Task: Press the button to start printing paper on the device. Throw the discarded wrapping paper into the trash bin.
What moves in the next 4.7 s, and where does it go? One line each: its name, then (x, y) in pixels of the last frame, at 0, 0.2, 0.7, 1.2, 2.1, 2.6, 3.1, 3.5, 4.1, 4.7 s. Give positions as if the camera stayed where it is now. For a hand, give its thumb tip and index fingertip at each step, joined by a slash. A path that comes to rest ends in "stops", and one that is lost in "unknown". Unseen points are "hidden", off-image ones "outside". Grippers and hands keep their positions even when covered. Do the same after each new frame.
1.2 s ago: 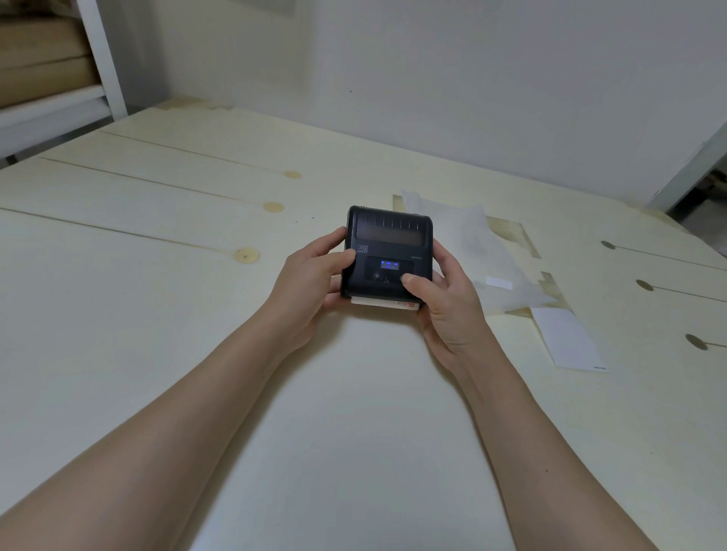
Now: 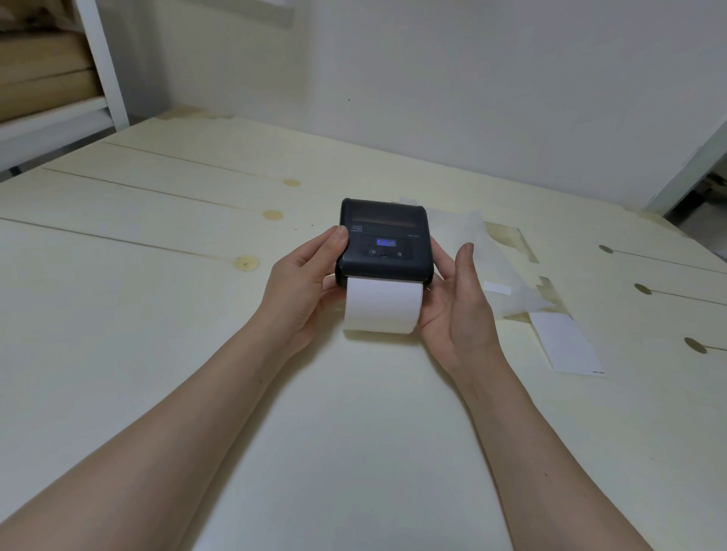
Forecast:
black portable label printer: (384, 242) (384, 242) (360, 232) (352, 246) (343, 257) (343, 257) (343, 257) (343, 257) hidden hidden
translucent white wrapping bag: (483, 259) (483, 259) (483, 259) (483, 259) (509, 265) (505, 270) (556, 337) (665, 496) outside outside
small white paper label: (566, 343) (566, 343) (566, 343) (566, 343) (580, 345) (591, 355) (592, 343) outside outside outside
left hand: (345, 232)/(360, 230) (345, 232)/(360, 228) (337, 232)/(338, 224) (339, 246)/(320, 226) (469, 279)/(462, 250) (450, 293)/(442, 252) (494, 343)/(509, 280) (609, 374)/(512, 315) outside outside
right hand: (464, 244)/(420, 238) (462, 244)/(419, 238) (429, 249)/(412, 239) (402, 270)/(415, 255) (551, 342)/(607, 342) (577, 355)/(610, 347) (588, 331)/(590, 333) outside outside outside

